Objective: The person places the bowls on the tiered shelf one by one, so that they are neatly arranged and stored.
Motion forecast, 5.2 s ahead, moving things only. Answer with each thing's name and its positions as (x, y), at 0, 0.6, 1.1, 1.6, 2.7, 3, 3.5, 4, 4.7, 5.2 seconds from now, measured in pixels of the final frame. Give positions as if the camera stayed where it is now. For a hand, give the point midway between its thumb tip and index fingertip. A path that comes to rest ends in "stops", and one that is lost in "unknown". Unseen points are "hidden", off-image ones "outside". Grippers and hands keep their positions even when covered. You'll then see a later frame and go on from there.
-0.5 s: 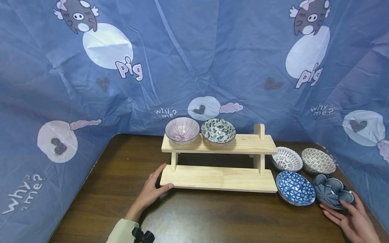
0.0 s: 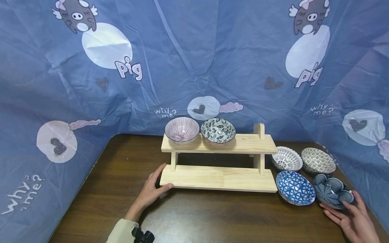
dark blue flower-pattern bowl: (334, 192) (334, 192) (336, 193) (342, 190) (325, 166) (319, 160) (307, 152) (292, 144) (276, 138) (264, 135)
right hand: (340, 189) (341, 189) (344, 190) (352, 188) (336, 165) (330, 159) (317, 149) (301, 141) (285, 134) (274, 130)

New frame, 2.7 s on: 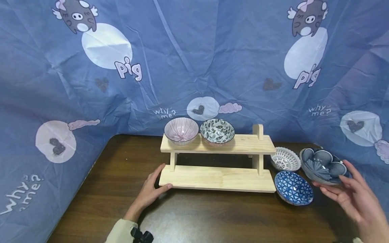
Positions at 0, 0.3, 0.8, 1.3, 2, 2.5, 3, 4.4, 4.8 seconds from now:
dark blue flower-pattern bowl: (323, 166) (317, 161) (306, 152) (291, 145) (275, 138) (263, 135) (257, 134) (253, 134) (253, 134)
right hand: (334, 166) (328, 159) (315, 150) (300, 142) (284, 135) (273, 131) (267, 130) (263, 132) (266, 133)

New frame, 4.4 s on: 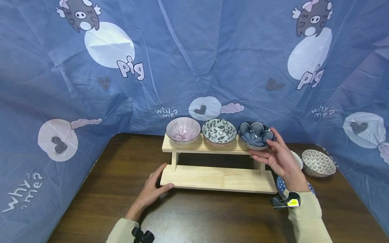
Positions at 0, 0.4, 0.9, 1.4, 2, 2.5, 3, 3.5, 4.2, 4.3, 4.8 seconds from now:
blue triangle-pattern bowl: (284, 187) (284, 187) (284, 187) (284, 187) (284, 187) (284, 187) (284, 187) (284, 187) (297, 190) stops
right hand: (265, 133) (268, 134) (280, 138) (301, 150) (323, 173) (331, 186) (315, 190) (306, 189) (302, 186) stops

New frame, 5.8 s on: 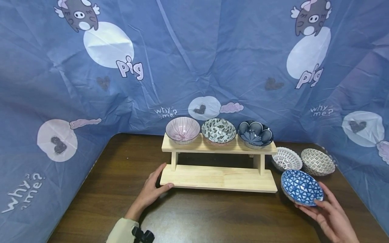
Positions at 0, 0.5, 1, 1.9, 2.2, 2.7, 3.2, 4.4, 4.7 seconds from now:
blue triangle-pattern bowl: (302, 188) (298, 186) (286, 183) (257, 177) (247, 175) (230, 173) (218, 173) (190, 173) (187, 172)
right hand: (309, 187) (306, 185) (295, 182) (266, 171) (255, 169) (239, 167) (228, 167) (202, 167) (199, 167)

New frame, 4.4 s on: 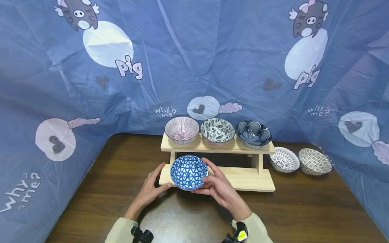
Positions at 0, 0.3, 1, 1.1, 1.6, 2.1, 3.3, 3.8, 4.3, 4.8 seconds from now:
blue triangle-pattern bowl: (189, 173) (186, 172) (183, 171) (182, 171) stops
right hand: (201, 167) (198, 167) (195, 166) (194, 165) (192, 164) (192, 163) (211, 165) (226, 167) (247, 171) (274, 172)

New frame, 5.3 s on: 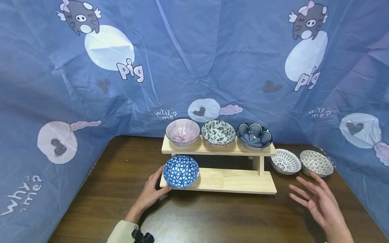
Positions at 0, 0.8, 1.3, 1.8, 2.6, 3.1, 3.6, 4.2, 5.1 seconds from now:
beige lattice-pattern bowl: (317, 163) (317, 163) (317, 163) (317, 163) (317, 163) (316, 163) (317, 163) (321, 166) (330, 170)
right hand: (301, 174) (323, 177) (322, 172) (319, 167) (315, 164) (318, 164) (319, 164) (324, 167) (333, 171)

